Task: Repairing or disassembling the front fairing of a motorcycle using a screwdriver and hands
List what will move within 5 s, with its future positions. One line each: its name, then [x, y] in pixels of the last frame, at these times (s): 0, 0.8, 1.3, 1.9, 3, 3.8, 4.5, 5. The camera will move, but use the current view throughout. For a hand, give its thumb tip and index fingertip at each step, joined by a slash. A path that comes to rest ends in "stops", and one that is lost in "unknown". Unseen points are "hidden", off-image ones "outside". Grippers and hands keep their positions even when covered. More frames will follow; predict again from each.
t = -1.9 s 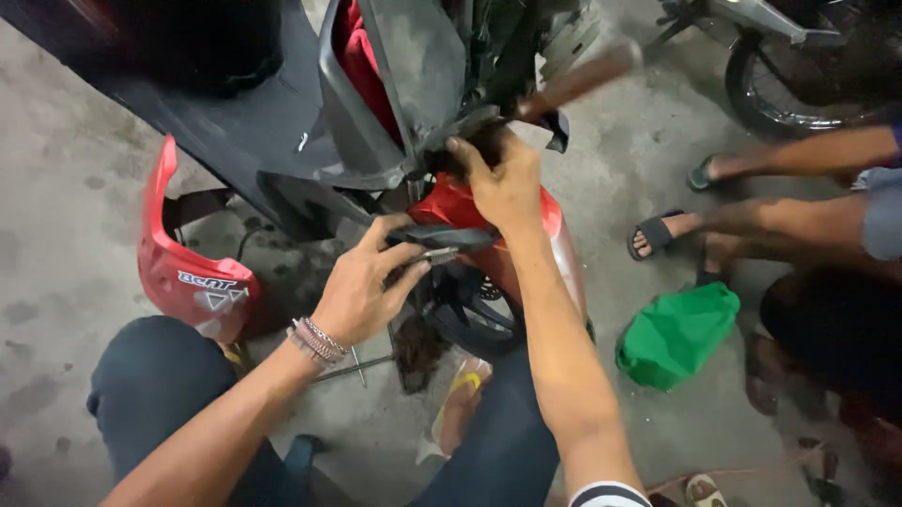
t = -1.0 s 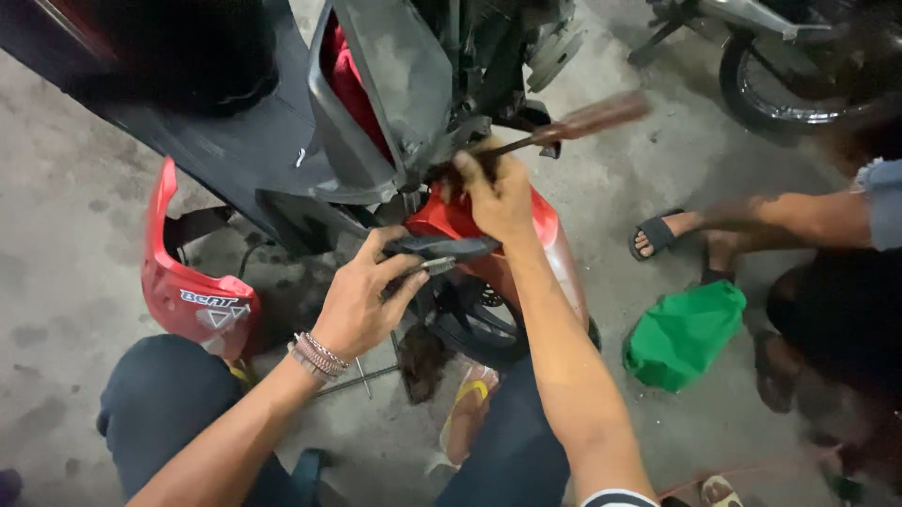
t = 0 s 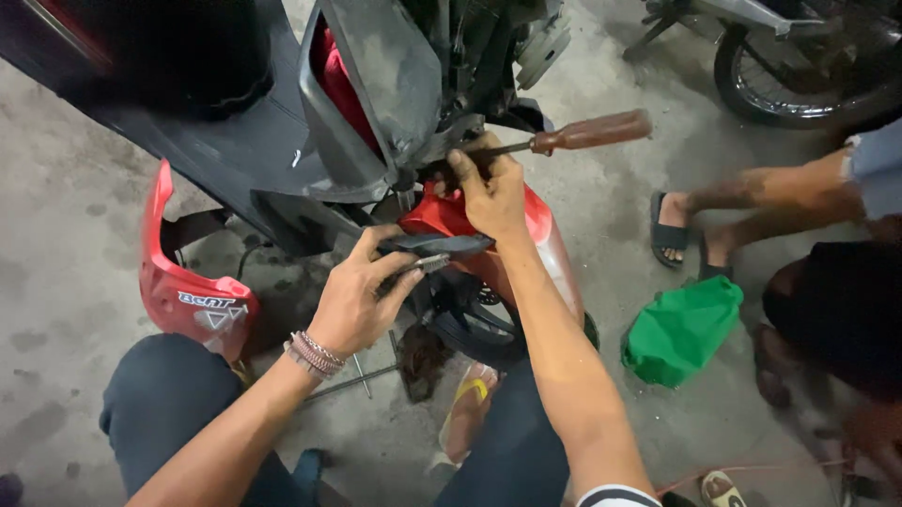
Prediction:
long screwdriver with reddish-brown handle: [550, 141] [541, 168] [498, 130] [612, 203] [566, 176] [565, 169] [543, 182] [521, 185]
right hand: [442, 157]/[444, 164] [447, 166]/[451, 169] [447, 171]/[460, 177] [530, 139]/[528, 146] [508, 133]/[512, 149] [503, 132]/[507, 152] [497, 128]/[498, 139] [478, 140]/[482, 139]

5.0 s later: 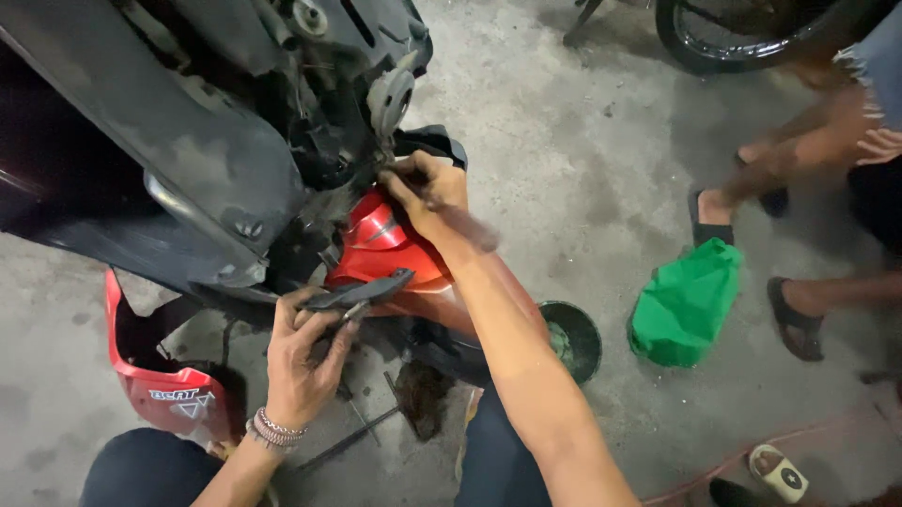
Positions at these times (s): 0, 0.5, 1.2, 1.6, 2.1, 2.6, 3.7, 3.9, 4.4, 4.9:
long screwdriver with reddish-brown handle: [445, 210] [442, 209] [443, 194] [459, 155] [478, 158] [457, 155] [495, 140] [493, 138] [492, 149] [475, 128]
left hand: [351, 330]/[342, 321] [352, 328]/[348, 317] [352, 329]/[345, 318] [363, 327]/[361, 322] [360, 325]/[363, 320] [357, 325]/[357, 322] stops
right hand: [388, 179]/[393, 176] [383, 185]/[388, 181] [394, 166]/[398, 156] [415, 151]/[411, 147] [416, 151]/[422, 163] [392, 156]/[391, 151] [428, 148]/[433, 153] [424, 146]/[429, 155] [420, 144]/[432, 152] [413, 150]/[419, 152]

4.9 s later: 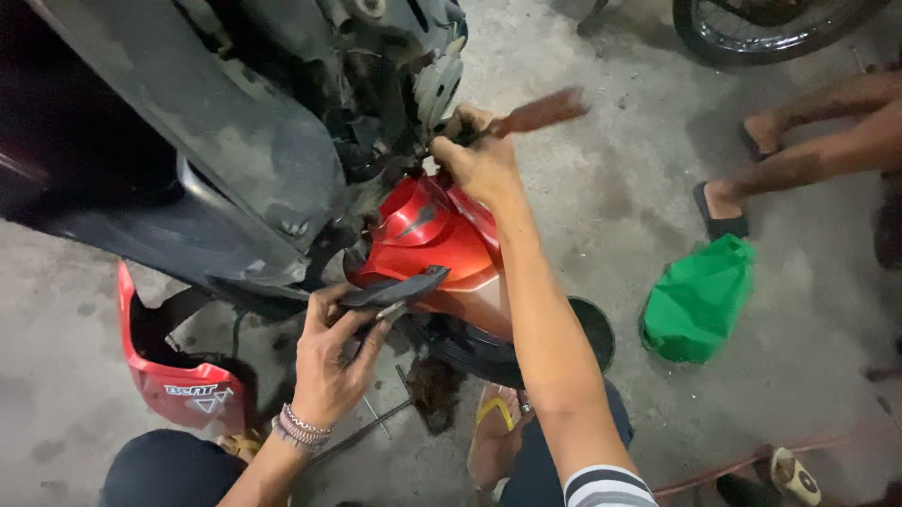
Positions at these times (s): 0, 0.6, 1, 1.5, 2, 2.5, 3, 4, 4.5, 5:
long screwdriver with reddish-brown handle: [506, 124] [503, 186] [475, 226] [478, 213] [480, 235] [460, 226] [463, 218] [467, 208] [480, 189] [469, 224]
right hand: [441, 145]/[446, 147] [413, 193]/[416, 188] [397, 198]/[404, 193] [392, 195]/[397, 194] [403, 207]/[409, 188] [376, 204]/[387, 199] [377, 198]/[386, 191] [374, 187]/[383, 184] [393, 186]/[403, 185] [386, 199]/[394, 196]

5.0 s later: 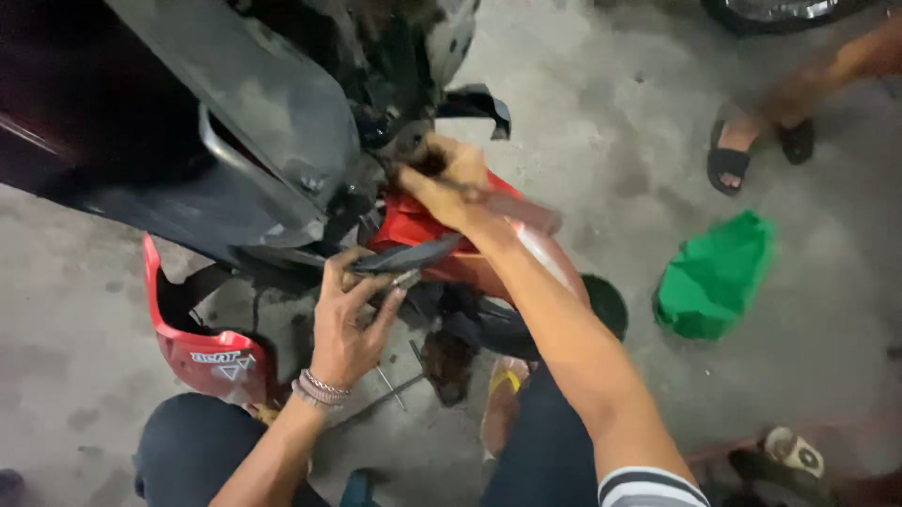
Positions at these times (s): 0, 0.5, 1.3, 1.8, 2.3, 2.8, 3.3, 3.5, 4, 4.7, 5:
long screwdriver with reddish-brown handle: [482, 197] [496, 194] [498, 190] [512, 196] [500, 150] [499, 139] [509, 138] [478, 139] [479, 145] [613, 224] [483, 363]
small slim metal tool: [402, 279] [403, 283] [403, 281] [404, 281] [401, 282] [402, 281] [404, 280] [401, 278] [397, 278] [356, 290] [352, 281]
left hand: [401, 291]/[398, 281] [399, 290]/[403, 281] [401, 290]/[398, 281] [405, 293]/[405, 280] [397, 298]/[397, 276] [398, 297]/[398, 276] [399, 296]/[398, 277] [398, 291]/[395, 277] [394, 294]/[391, 277] [364, 302]/[363, 295] [362, 297]/[360, 275]
right hand: [400, 172]/[409, 170] [443, 156]/[449, 164] [419, 161]/[423, 160] [438, 145]/[443, 150] [425, 130]/[433, 134] [423, 134]/[427, 134] [433, 129]/[438, 130] [411, 126]/[413, 129] [413, 129]/[415, 127] [535, 203]/[536, 203] [447, 408]/[459, 404]

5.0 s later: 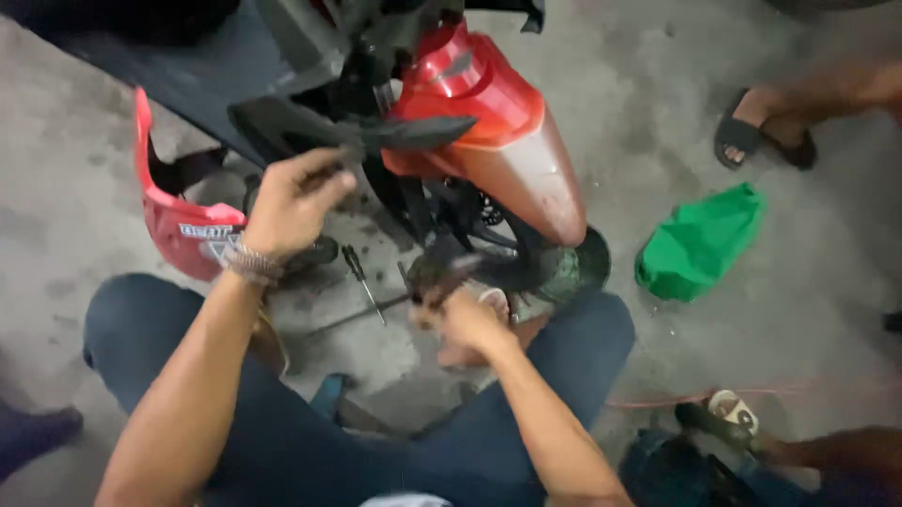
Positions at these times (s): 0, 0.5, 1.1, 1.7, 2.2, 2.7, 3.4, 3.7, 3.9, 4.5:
long screwdriver with reddish-brown handle: [462, 277] [396, 300] [405, 320] stops
small slim metal tool: [338, 166] [355, 175] [362, 204] [406, 44] [402, 38] [398, 36] [399, 35] [427, 23] [450, 16] outside
left hand: [347, 185]/[347, 161] [355, 191]/[359, 187] [371, 209]/[366, 187] [379, 205]/[346, 107] [376, 202]/[344, 103] [370, 199]/[340, 110] [378, 203]/[347, 102] [373, 198]/[345, 106] [374, 198]/[350, 108] [382, 197]/[347, 108]
right hand: [421, 317]/[433, 316] [408, 319]/[412, 330] [344, 252]/[337, 240] [420, 47]/[408, 30] [416, 40]/[431, 23] [397, 41]/[421, 25] [410, 55]/[407, 38] [466, 37]/outside [475, 32]/[471, 13] outside

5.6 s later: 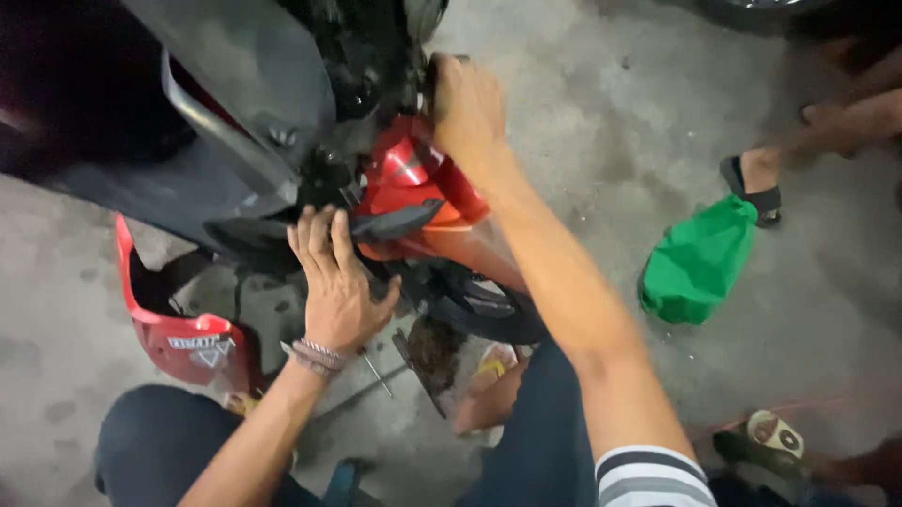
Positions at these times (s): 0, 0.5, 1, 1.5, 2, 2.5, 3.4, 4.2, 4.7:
small slim metal tool: hidden [438, 82] [435, 77] [432, 73] [443, 71] [458, 69] hidden hidden [469, 98]
left hand: [395, 277]/[341, 210] [398, 278]/[350, 209] [403, 276]/[342, 210] [405, 276]/[346, 208] [405, 279]/[352, 210] [407, 280]/[358, 209] [411, 287]/[352, 214] [413, 282]/[354, 216] [410, 277]/[356, 211]
right hand: [430, 97]/[441, 80] [432, 83]/[430, 75] [420, 93]/[424, 68] [440, 81]/[448, 72] [450, 87]/[449, 83] [467, 76]/[466, 65] [451, 63]/[455, 49] [464, 68]/[470, 67] [477, 75]/[499, 66]

